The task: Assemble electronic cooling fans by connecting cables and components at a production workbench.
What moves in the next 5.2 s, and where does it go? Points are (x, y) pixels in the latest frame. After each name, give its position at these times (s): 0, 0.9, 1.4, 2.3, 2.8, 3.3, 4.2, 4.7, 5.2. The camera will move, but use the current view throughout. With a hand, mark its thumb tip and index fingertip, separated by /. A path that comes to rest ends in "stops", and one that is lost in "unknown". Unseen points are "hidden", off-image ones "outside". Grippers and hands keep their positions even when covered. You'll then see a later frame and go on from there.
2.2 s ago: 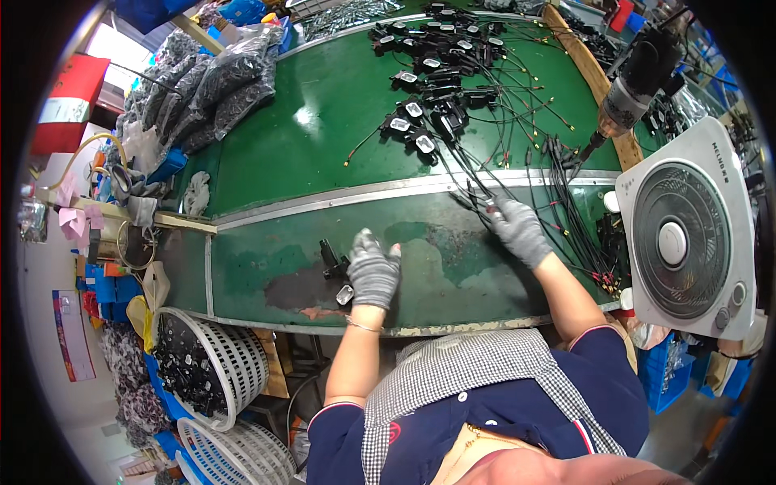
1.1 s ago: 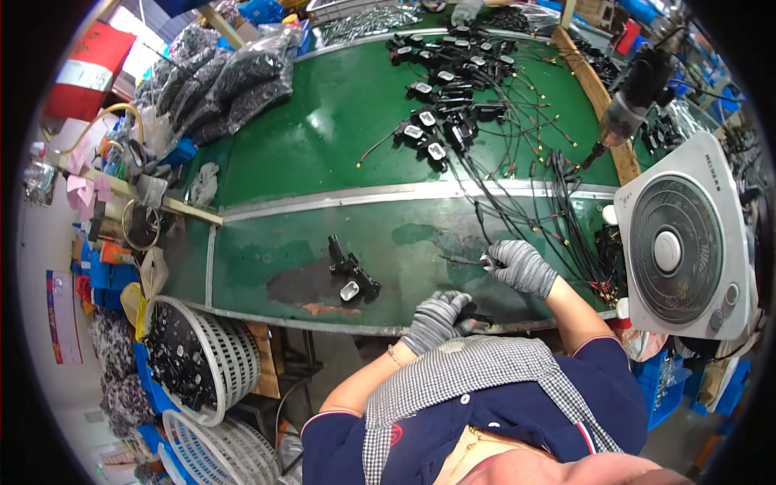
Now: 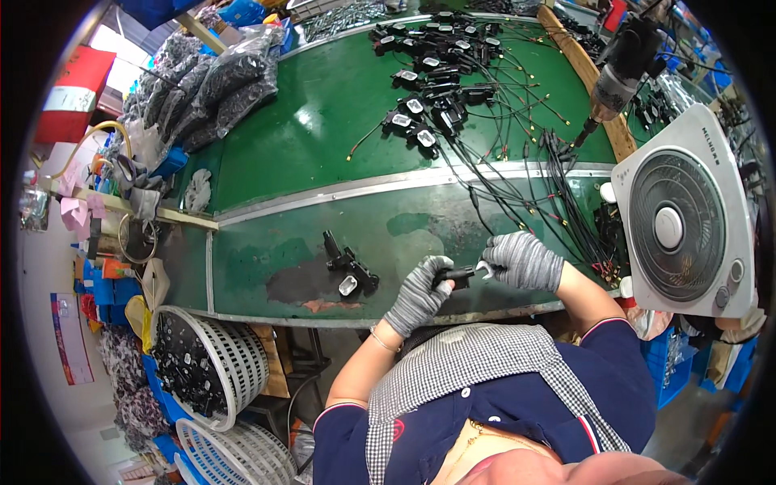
small silver open-end wrench: (487, 269) (455, 278) (458, 282) hidden hidden hidden hidden (493, 270) hidden
black housing component: (456, 279) (442, 282) (444, 281) (439, 277) (442, 283) (440, 288) (465, 258) (488, 304) (453, 262)
left hand: (449, 282)/(447, 266) (445, 281)/(445, 271) (449, 280)/(448, 270) (446, 276)/(442, 264) (450, 288)/(445, 267) (453, 306)/(454, 284) (487, 270)/(479, 260) (490, 322)/(493, 289) (470, 277)/(465, 262)
right hand: (492, 273)/(492, 264) (464, 279)/(463, 271) (464, 283)/(463, 272) (454, 277)/(461, 267) (454, 277)/(466, 270) (455, 291)/(459, 287) (508, 240)/(502, 242) (476, 228)/(467, 234) (472, 282)/(481, 273)

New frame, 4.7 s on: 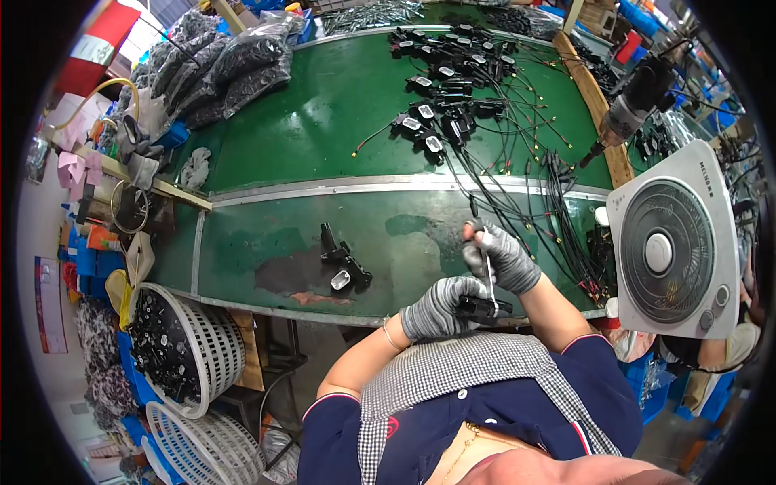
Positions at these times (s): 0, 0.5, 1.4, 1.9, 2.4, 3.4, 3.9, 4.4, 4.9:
small silver open-end wrench: (490, 276) hidden hidden (498, 256) (483, 255) (519, 233) (531, 225) (485, 219) (471, 246)
black housing component: (481, 309) (448, 266) (459, 274) (471, 293) (454, 267) (450, 272) (448, 241) (408, 158) (408, 158)
black housing component: (331, 244) (331, 244) (331, 244) (331, 244) (331, 244) (331, 244) (331, 244) (329, 241) (418, 236)
black cable with metal end: hidden hidden hidden (519, 282) (499, 263) (506, 254) (509, 251) (484, 188) (484, 188)
black cable with metal end: (474, 212) (474, 212) (474, 212) (474, 212) (474, 212) (474, 212) (474, 212) (480, 206) (468, 229)
left hand: (481, 327)/(487, 295) (465, 282)/(460, 267) (469, 284)/(461, 267) (477, 310)/(474, 282) (468, 280)/(461, 266) (468, 289)/(460, 272) (469, 252)/(456, 230) (357, 253)/(335, 243) (417, 254)/(409, 238)
right hand: (478, 233)/(468, 239) (470, 286)/(479, 277) (473, 256)/(478, 250) (500, 214)/(497, 216) (498, 241)/(502, 238) (466, 266)/(474, 260) (541, 179)/(535, 177) (483, 219)/(487, 212) (468, 249)/(467, 239)

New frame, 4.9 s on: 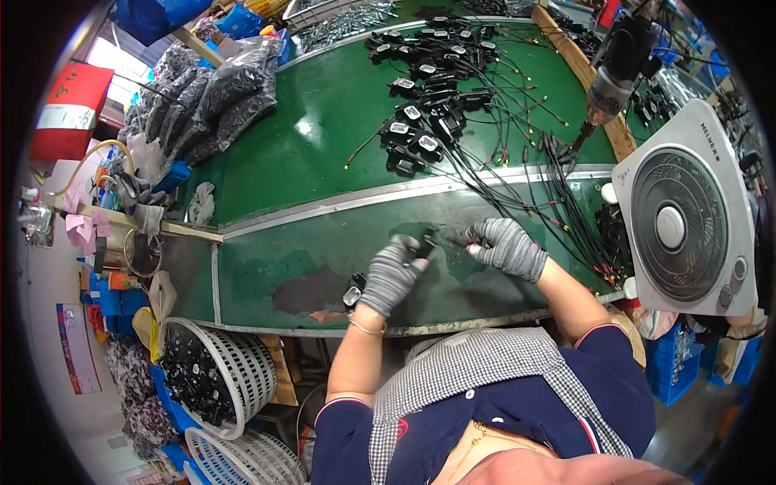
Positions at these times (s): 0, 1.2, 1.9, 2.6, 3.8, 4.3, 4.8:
small silver open-end wrench: (474, 247) hidden hidden hidden hidden (465, 268) (474, 266)
black housing component: (421, 244) (452, 285) (454, 289) (452, 290) (421, 266) (448, 305) (434, 279)
black cable with metal end: (458, 239) (583, 288) hidden hidden hidden hidden hidden
left hand: (423, 261)/(413, 246) (455, 286)/(452, 275) (461, 287)/(455, 276) (459, 287)/(451, 277) (449, 266)/(424, 246) (470, 313)/(457, 282) (458, 287)/(437, 261)
right hand: (471, 251)/(470, 240) (469, 288)/(466, 276) (470, 286)/(470, 273) (468, 286)/(474, 273) (454, 257)/(458, 250) (447, 230)/(444, 229) (482, 234)/(488, 239)

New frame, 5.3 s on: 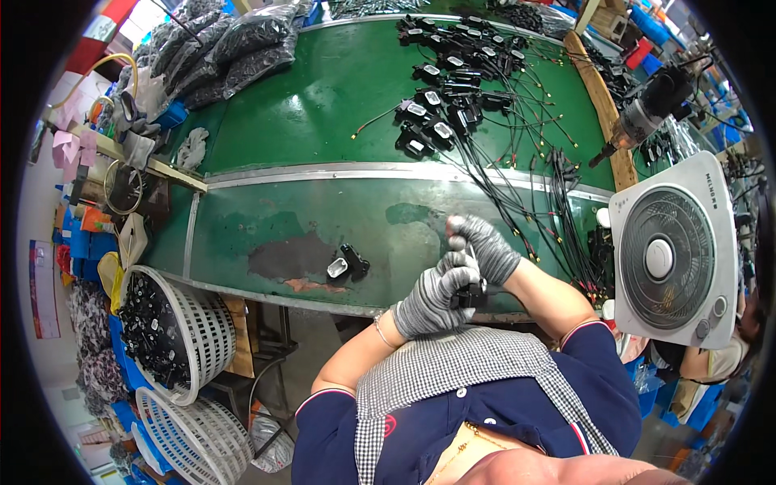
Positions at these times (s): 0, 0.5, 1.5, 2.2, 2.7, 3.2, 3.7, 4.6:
small silver open-end wrench: (470, 257) (477, 249) (494, 225) (489, 244) (488, 235) (482, 262) hidden hidden
black housing component: (468, 295) (457, 277) (455, 272) (450, 263) (465, 282) (481, 295) (451, 261) (471, 146)
black cable with metal end: hidden (498, 278) (505, 271) (505, 278) (506, 283) (516, 297) (514, 261) (508, 208)
left hand: (477, 305)/(476, 278) (472, 290)/(460, 260) (464, 281)/(454, 256) (464, 276)/(448, 249) (470, 289)/(467, 262) (484, 315)/(482, 280) (469, 278)/(458, 248) (356, 220)/(345, 193)
right hand: (458, 212)/(458, 220) (482, 198)/(485, 205) (514, 169)/(508, 181) (512, 203)/(510, 206) (496, 178)/(491, 185) (461, 208)/(461, 216) (471, 260)/(475, 255) (527, 165)/(538, 168)

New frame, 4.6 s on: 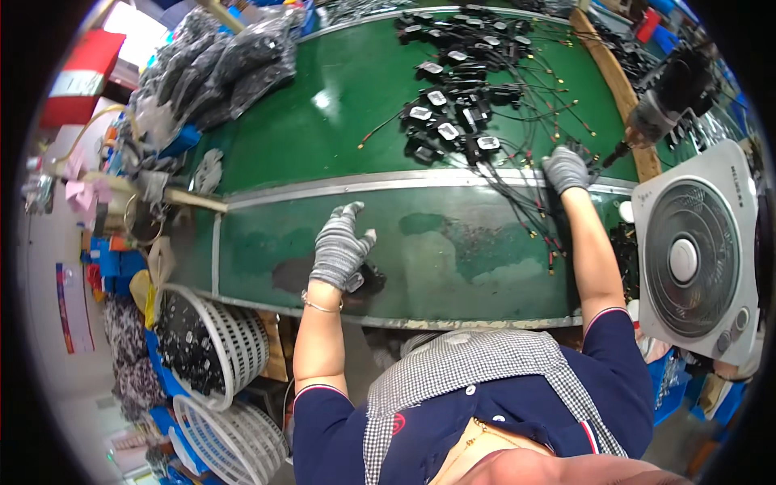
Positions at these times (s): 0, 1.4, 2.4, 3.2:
black housing component: (365, 280) (453, 289) (446, 287) (446, 286)
black cable with metal end: (594, 212) (571, 296) (559, 285) (553, 294)
left hand: (370, 233)/(358, 207) (459, 293)/(457, 275) (446, 288)/(444, 280) (448, 285)/(446, 278)
right hand: (546, 158)/(558, 161) (471, 289)/(473, 277) (463, 289)/(465, 281) (464, 287)/(466, 280)

